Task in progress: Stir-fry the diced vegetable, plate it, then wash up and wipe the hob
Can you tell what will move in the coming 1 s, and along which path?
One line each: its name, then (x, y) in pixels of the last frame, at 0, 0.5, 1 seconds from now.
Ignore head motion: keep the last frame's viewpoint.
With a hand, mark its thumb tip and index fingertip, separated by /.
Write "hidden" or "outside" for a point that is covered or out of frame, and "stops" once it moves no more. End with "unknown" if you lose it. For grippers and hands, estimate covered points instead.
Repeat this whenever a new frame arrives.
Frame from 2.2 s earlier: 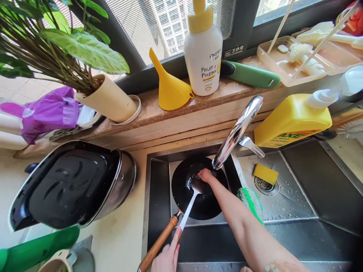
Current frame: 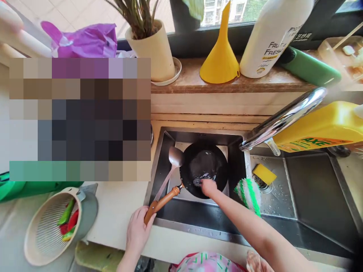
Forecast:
metal spatula with wooden grip: (166, 181) (186, 180) (179, 172)
left hand: (153, 212)/(150, 210) (160, 207)/(159, 208) (163, 203)/(158, 203)

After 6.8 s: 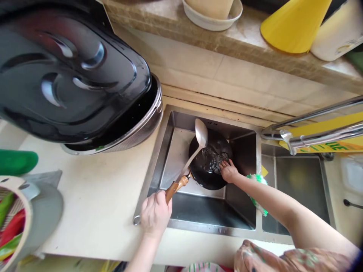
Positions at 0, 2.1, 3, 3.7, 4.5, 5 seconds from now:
black wok with wooden handle: (210, 159) (216, 159) (214, 163) (214, 160) (215, 162) (217, 159)
dark gray scouring cloth: (222, 160) (195, 150) (219, 157) (217, 161) (191, 164) (187, 150)
right hand: (220, 165)/(218, 160) (193, 148)/(189, 150) (212, 164)/(209, 164) (210, 173)/(210, 170) (192, 158)/(189, 156) (193, 156)/(190, 152)

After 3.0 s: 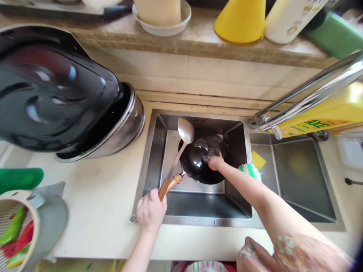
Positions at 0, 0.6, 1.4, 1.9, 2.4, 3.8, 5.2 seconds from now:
black wok with wooden handle: (203, 158) (203, 155) (203, 157) (206, 154) (206, 153) (210, 159) (221, 164)
metal spatula with wooden grip: (176, 159) (178, 157) (179, 157) (179, 155) (178, 157) (183, 160) (225, 163)
dark gray scouring cloth: (212, 152) (211, 157) (184, 162) (178, 149) hidden (219, 193) (219, 193)
chrome faucet lever: (276, 131) (276, 131) (276, 131) (276, 131) (276, 131) (266, 127) (276, 126)
left hand: (162, 192)/(157, 192) (162, 191)/(159, 191) (162, 191)/(159, 191) (162, 191)/(159, 190) (162, 190)/(159, 190) (167, 192)/(166, 191) (223, 175)/(219, 175)
right hand: (207, 160)/(205, 160) (205, 169)/(206, 166) (184, 156)/(183, 155) (185, 155)/(183, 151) unknown

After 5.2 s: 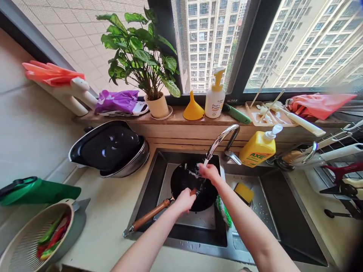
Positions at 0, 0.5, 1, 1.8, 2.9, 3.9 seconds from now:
black wok with wooden handle: (193, 186) (193, 186) (190, 184) (180, 185) (195, 185) (192, 185)
metal spatula with wooden grip: (199, 187) (214, 191) (199, 191) (206, 209) (198, 198) (206, 195)
left hand: (197, 197)/(194, 196) (214, 160)/(212, 163) (167, 218)/(161, 220) (132, 227)/(140, 214) (167, 203)/(168, 200) (158, 216)/(158, 210)
right hand: (196, 166)/(198, 168) (210, 203)/(213, 201) (210, 215)/(206, 199) (216, 242)/(213, 229) (204, 209)/(204, 210) (206, 202)/(207, 202)

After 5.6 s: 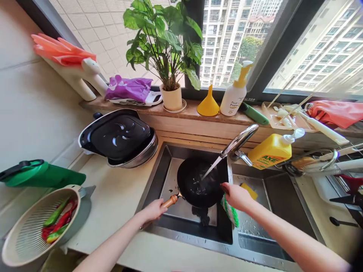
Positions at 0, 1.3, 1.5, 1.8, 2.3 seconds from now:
metal spatula with wooden grip: (216, 184) (199, 193) (203, 189) (197, 199) (167, 187)
green and white striped cloth: (230, 211) (208, 172) (211, 174) (202, 185) (203, 183)
left hand: (170, 209)/(168, 206) (193, 214)/(188, 218) (205, 203)/(199, 210) (204, 198)/(199, 200) (154, 210)/(156, 205)
right hand: (228, 195)/(223, 190) (211, 164)/(211, 167) (213, 170)/(212, 172) (202, 188)/(203, 186) (200, 199)/(197, 196)

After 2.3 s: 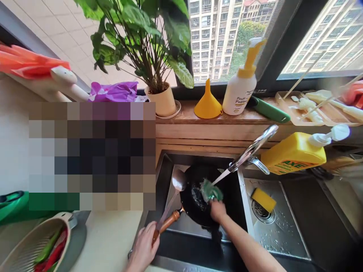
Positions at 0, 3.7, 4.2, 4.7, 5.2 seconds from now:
metal spatula with wooden grip: (170, 203) hidden (203, 208) stops
green and white striped cloth: (211, 192) (219, 217) (209, 231) (220, 242) (222, 232)
left hand: (156, 234)/(159, 227) (216, 229)/(219, 220) (226, 259)/(218, 249) (226, 259)/(225, 242) (220, 226)/(222, 215)

